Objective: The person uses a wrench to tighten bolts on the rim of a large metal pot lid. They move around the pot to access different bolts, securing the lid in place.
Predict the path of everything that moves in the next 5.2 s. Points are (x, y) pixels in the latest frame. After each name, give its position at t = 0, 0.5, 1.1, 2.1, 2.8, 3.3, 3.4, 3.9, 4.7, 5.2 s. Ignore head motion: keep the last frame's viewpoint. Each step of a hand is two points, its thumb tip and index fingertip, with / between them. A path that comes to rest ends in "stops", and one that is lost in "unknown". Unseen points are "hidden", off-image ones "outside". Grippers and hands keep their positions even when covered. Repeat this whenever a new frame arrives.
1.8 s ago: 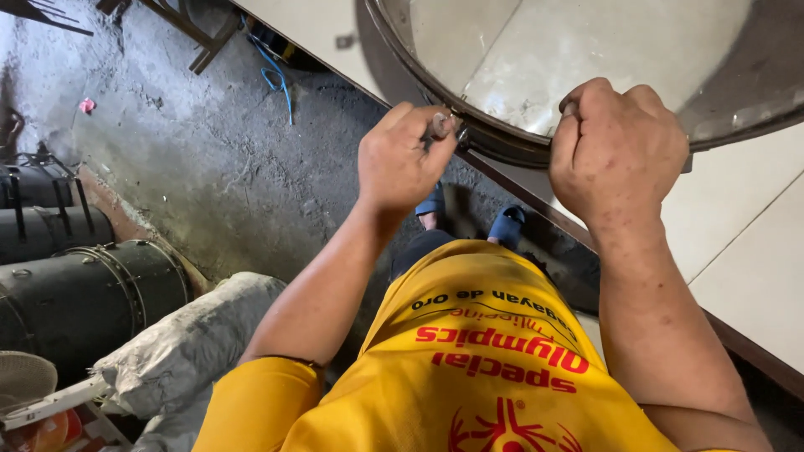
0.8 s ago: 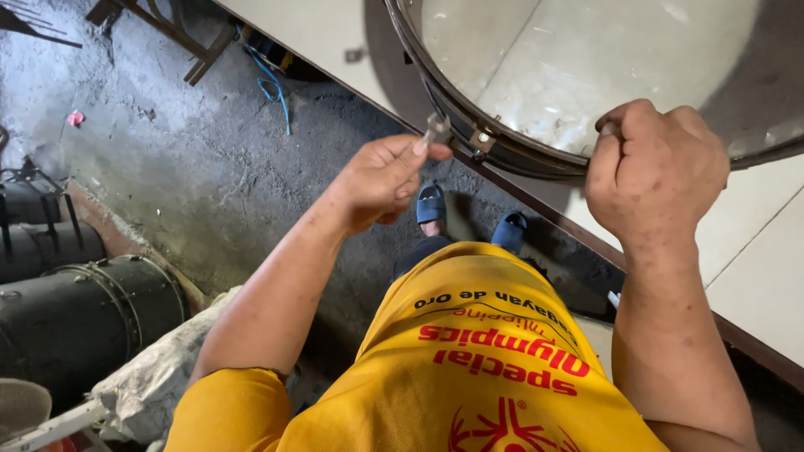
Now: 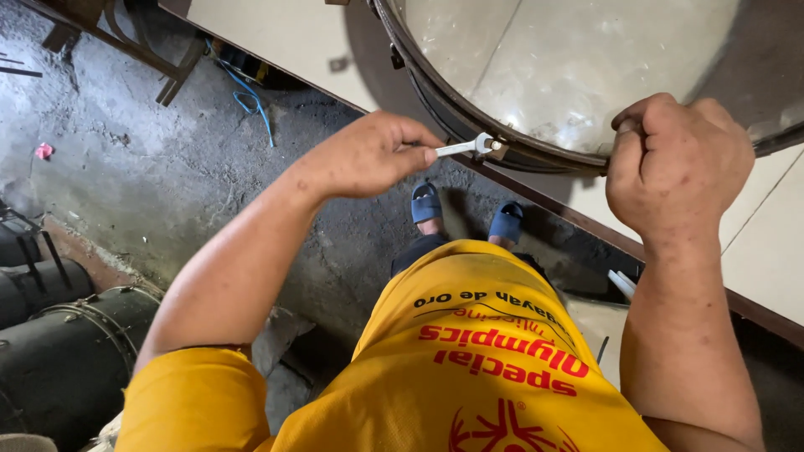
small silver open-end wrench: (448, 149) (450, 142) (461, 164) (469, 200) (452, 143) (459, 164) (466, 170) (570, 169) (448, 164) (462, 163)
left hand: (436, 157)/(442, 159) (440, 146)/(431, 160) (456, 179)/(465, 202) (465, 224)/(467, 212) (441, 143)/(450, 144) (447, 171)/(444, 187) (460, 185)/(454, 197) (587, 164)/(577, 179) (436, 166)/(452, 162) (451, 171)/(460, 173)

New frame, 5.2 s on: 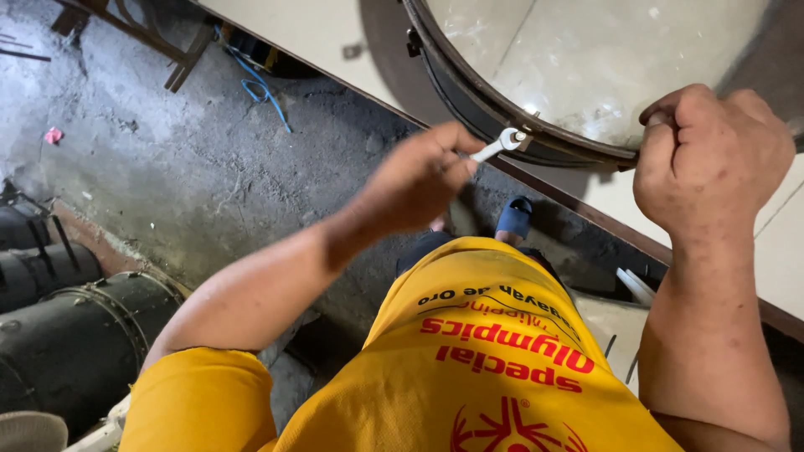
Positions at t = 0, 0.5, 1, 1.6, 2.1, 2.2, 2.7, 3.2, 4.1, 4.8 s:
small silver open-end wrench: (482, 154) (598, 170) (473, 158) (486, 155) (559, 200) (566, 199) (515, 193) (497, 175) (507, 181) (576, 208)
left hand: (471, 162)/(480, 164) (613, 171)/(596, 179) (467, 162)/(482, 150) (484, 164)/(493, 160) (565, 189)/(544, 194) (569, 199)/(545, 209) (482, 147)/(504, 108) (488, 120)/(524, 102) (504, 140)/(523, 104) (492, 129)/(519, 102)
right hand: (664, 121)/(657, 120) (667, 116)/(663, 114) (664, 119)/(659, 121) (661, 119)/(656, 118) (590, 232)/(593, 209) (586, 227)/(587, 203) (514, 220)/(531, 194) (479, 197)/(506, 188) (499, 205)/(513, 192) (563, 219)/(583, 200)

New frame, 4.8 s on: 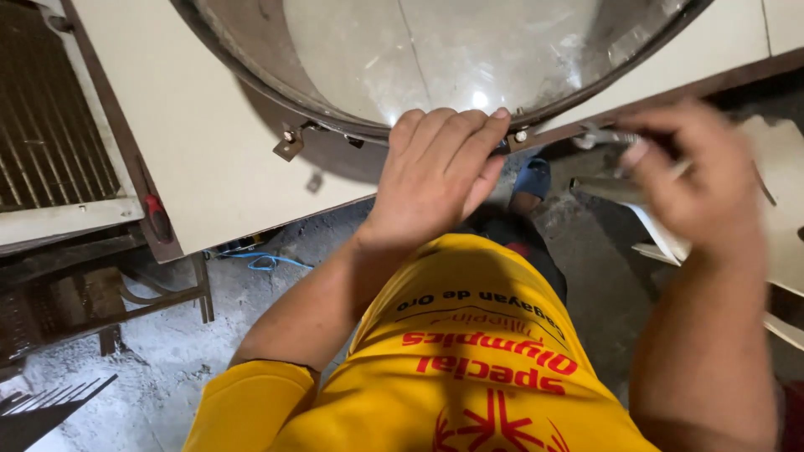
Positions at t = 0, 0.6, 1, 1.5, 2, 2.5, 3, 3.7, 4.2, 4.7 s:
small silver open-end wrench: (622, 138) (521, 167) (545, 162) (593, 41) (567, 62) (557, 82) (581, 65) (555, 66) (561, 81) (559, 13)
left hand: (497, 153)/(502, 115) (466, 185)/(497, 114) (460, 185)/(478, 132) (488, 178)/(491, 150) (534, 127)/(520, 127) (537, 126)/(538, 142) (535, 130)/(518, 157) (540, 125)/(531, 130) (535, 125)/(528, 130) (536, 125)/(535, 132)
right hand: (620, 156)/(620, 126) (522, 139)/(526, 130) (545, 186)/(569, 144) (636, 30)/(607, 21) (634, 4)/(592, 35) (638, 35)/(646, 36) (635, 32)/(606, 39) (585, 29)/(601, 31) (643, 41)/(583, 64) outside/(577, 1)

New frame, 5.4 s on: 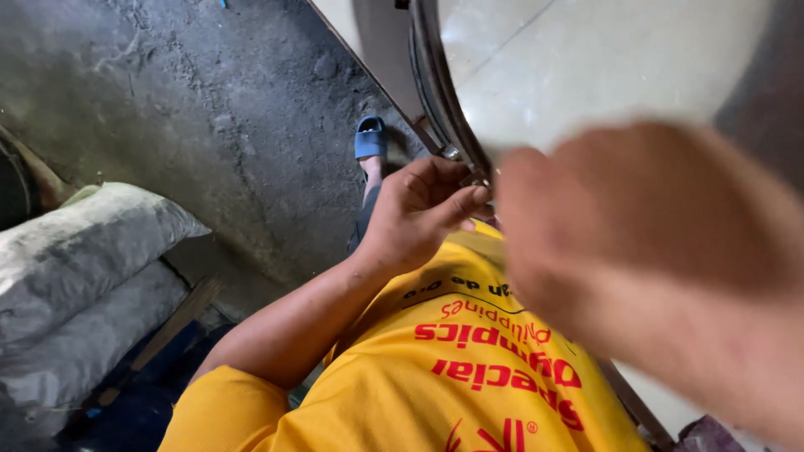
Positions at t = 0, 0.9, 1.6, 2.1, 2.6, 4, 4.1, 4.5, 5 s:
small silver open-end wrench: hidden (569, 196) (551, 201) (538, 205) (546, 208) (507, 119) (504, 115) (506, 115) (506, 124)
right hand: (569, 212)/(580, 230) (615, 218)/(607, 196) (536, 232)/(529, 200) (583, 260)/(567, 213) (606, 271)/(568, 214) (503, 165)/(557, 186) (502, 168)/(547, 186) (501, 169)/(524, 192) (497, 164)/(529, 197)

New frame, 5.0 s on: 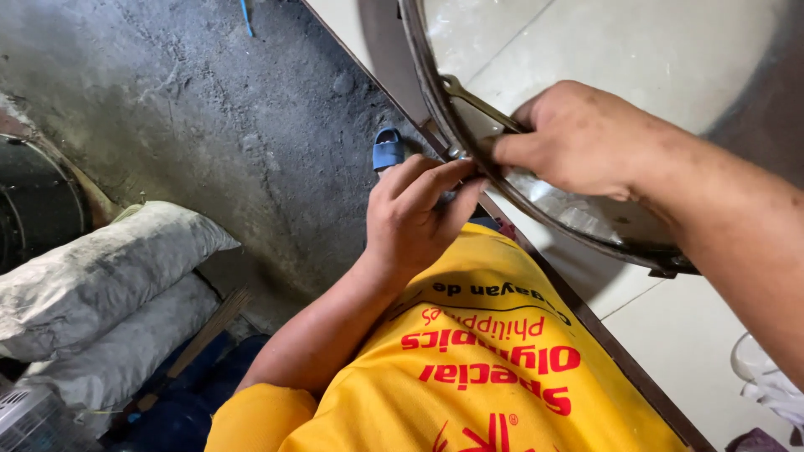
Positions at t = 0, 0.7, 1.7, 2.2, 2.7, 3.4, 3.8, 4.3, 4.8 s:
small silver open-end wrench: (491, 112) (500, 94) (492, 112) (496, 115) (496, 99) (502, 105) (512, 107) (513, 99) (523, 100)
right hand: (485, 152)/(520, 181) (492, 144)/(512, 172) (493, 158)/(510, 179) (481, 143)/(533, 176) (496, 156)/(498, 169) (496, 151)/(512, 171) (491, 145)/(505, 173) (505, 161)/(491, 163) (495, 149)/(520, 173)

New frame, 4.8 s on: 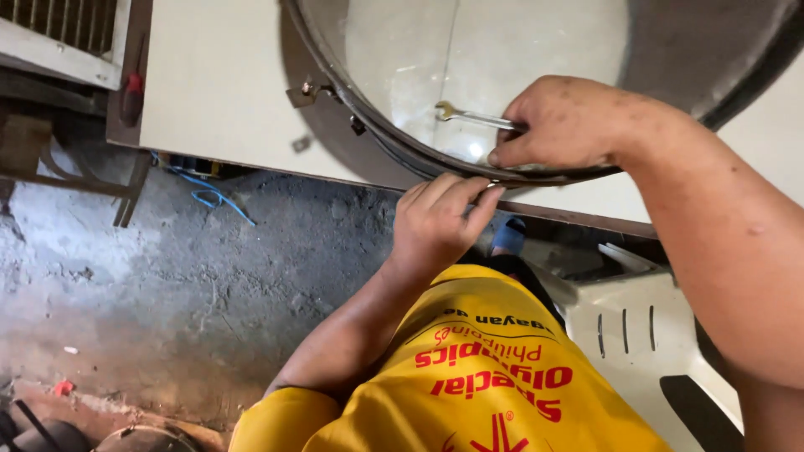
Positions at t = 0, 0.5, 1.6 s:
small silver open-end wrench: (485, 119) (475, 128) (475, 134)
right hand: (492, 161)/(522, 164) (495, 165)/(508, 169) (509, 162)/(532, 153)

